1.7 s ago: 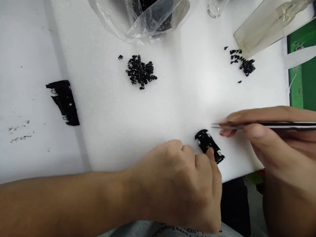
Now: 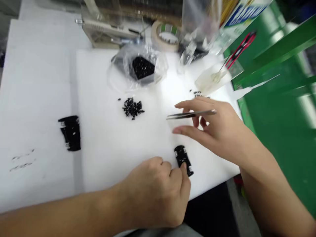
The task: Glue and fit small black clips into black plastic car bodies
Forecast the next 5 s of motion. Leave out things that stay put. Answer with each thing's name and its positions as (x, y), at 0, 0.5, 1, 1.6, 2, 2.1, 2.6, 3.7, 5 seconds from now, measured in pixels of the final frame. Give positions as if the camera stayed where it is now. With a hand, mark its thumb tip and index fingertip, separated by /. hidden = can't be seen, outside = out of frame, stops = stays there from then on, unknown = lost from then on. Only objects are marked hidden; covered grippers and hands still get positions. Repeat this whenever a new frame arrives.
metal tweezers: (192, 115) (196, 113) (196, 113) (196, 113) (196, 113) (196, 113) (196, 113) (244, 119) (236, 116)
thin glue applicator needle: (223, 65) (242, 99) (262, 135) (212, 153) (214, 152) (225, 146) (241, 64) (226, 62) (226, 62)
left hand: (180, 180)/(185, 173) (172, 176)/(184, 171) (179, 175)/(181, 173) (185, 175)/(182, 175) (185, 175)/(182, 174) (183, 175)/(182, 173) (172, 175)/(186, 170) (178, 176)/(187, 170) (177, 175)/(188, 169)
right hand: (180, 125)/(182, 112) (232, 54)/(234, 61) (223, 136)/(223, 132) (210, 152)/(214, 155) (217, 151)/(221, 155) (235, 142)/(235, 149) (289, 33)/(271, 53) (224, 114)/(221, 111) (214, 109)/(213, 107)

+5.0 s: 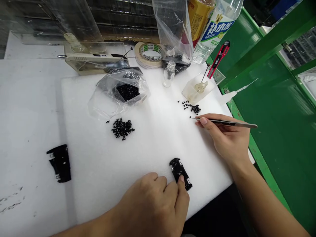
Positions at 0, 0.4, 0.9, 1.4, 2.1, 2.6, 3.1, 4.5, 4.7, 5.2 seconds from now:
metal tweezers: (224, 122) (224, 118) (224, 121) (222, 118) (222, 138) (222, 166) (222, 165) (220, 194) (218, 194) (215, 167)
small black clip: (191, 117) (190, 117) (191, 115) (190, 114) (186, 140) (183, 142) (184, 141) (178, 163) (178, 164) hidden
left hand: (175, 192)/(185, 183) (177, 194)/(185, 184) (177, 192)/(185, 184) (175, 192)/(184, 183) (178, 194)/(183, 185) (180, 193)/(183, 185) (179, 194)/(182, 186) (181, 200)/(184, 187) (181, 200)/(185, 186) (183, 196)/(184, 188)
right hand: (201, 119)/(201, 116) (202, 119)/(200, 114) (201, 122)/(201, 114) (201, 119)/(199, 112) (195, 140)/(195, 138) (197, 157)/(194, 150) (197, 155)/(193, 146) (194, 174)/(188, 170) (193, 175)/(188, 170) (194, 163)/(190, 156)

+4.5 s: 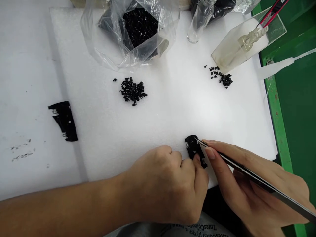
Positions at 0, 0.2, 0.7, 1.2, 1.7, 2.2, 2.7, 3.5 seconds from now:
metal tweezers: (257, 179) (254, 179) (253, 148) (254, 149) (296, 93) (215, 85) stops
thin glue applicator needle: (265, 16) (265, 16) (265, 16) (265, 16) (265, 16) (266, 13) outside (234, 144)
left hand: (194, 176)/(197, 164) (193, 176)/(198, 163) (195, 173)/(196, 165) (195, 170)/(193, 168) (191, 171)/(197, 163) (182, 165)/(195, 160) (186, 164)/(193, 163) (193, 166)/(193, 166)
right hand: (215, 153)/(210, 147) (214, 154)/(210, 147) (215, 141)/(214, 133) (211, 143)/(209, 136) (208, 105)/(203, 102) outside/(286, 1) outside/(293, 124) (239, 144)/(251, 144)

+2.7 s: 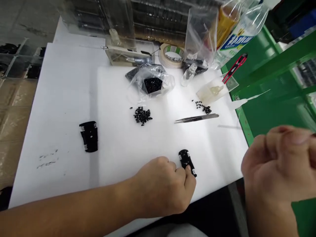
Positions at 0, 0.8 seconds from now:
thin glue applicator needle: (259, 130) (216, 158)
right hand: (256, 139)/(244, 142) (218, 156)/(224, 156)

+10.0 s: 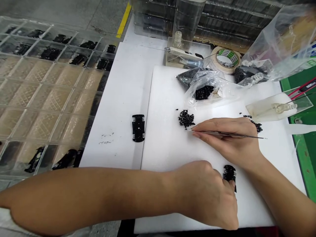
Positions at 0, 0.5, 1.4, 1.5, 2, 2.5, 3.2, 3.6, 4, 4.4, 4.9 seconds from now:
black plastic car body: (231, 182) (228, 185) (227, 185) (227, 185) (225, 184) (224, 184) (224, 174) stops
metal tweezers: (227, 134) (273, 225) (299, 199) (307, 203) (283, 235) (277, 235) (288, 206) (276, 214) (285, 187) (276, 185) (275, 187)
small black clip: (186, 129) (240, 164) (240, 165) (243, 166) (221, 179) (219, 179) hidden hidden hidden hidden hidden
left hand: (229, 192)/(217, 193) (227, 196)/(217, 194) (221, 198)/(228, 188) (219, 195)/(223, 189) (225, 213)/(218, 216) (224, 215)/(218, 217) (216, 184)/(217, 188) (219, 190)/(214, 192) (221, 190)/(217, 190) (220, 192)/(217, 188) (220, 189)/(216, 189)
right hand: (197, 134)/(195, 133) (258, 200)/(248, 184) (251, 177)/(257, 171) (253, 179)/(261, 174) (236, 199)/(234, 190) (242, 210)/(233, 196) (241, 181)/(249, 174) (232, 180)/(242, 172) (243, 167)/(247, 160) (232, 171)/(237, 165) (232, 171)/(238, 165)

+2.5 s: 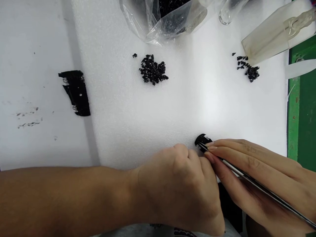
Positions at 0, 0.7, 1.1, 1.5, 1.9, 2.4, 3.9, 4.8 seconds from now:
black plastic car body: (206, 147) (207, 137) (207, 136) (207, 137) (207, 137) (206, 137) stops
metal tweezers: (262, 189) (276, 157) (261, 167) (277, 137) (267, 137) (265, 140) (267, 141) (223, 73)
left hand: (204, 179)/(199, 181) (197, 150)/(199, 153) (201, 155)/(195, 158) (202, 155)/(198, 155) (201, 157)/(198, 154) (201, 154)/(197, 154) (198, 153)/(197, 152) (181, 147)/(199, 144)
right hand: (224, 171)/(214, 163) (225, 141)/(237, 131) (215, 142)/(228, 130) (229, 125)/(235, 113) (215, 132)/(222, 122) (216, 132)/(224, 122) (216, 134)/(224, 127) outside

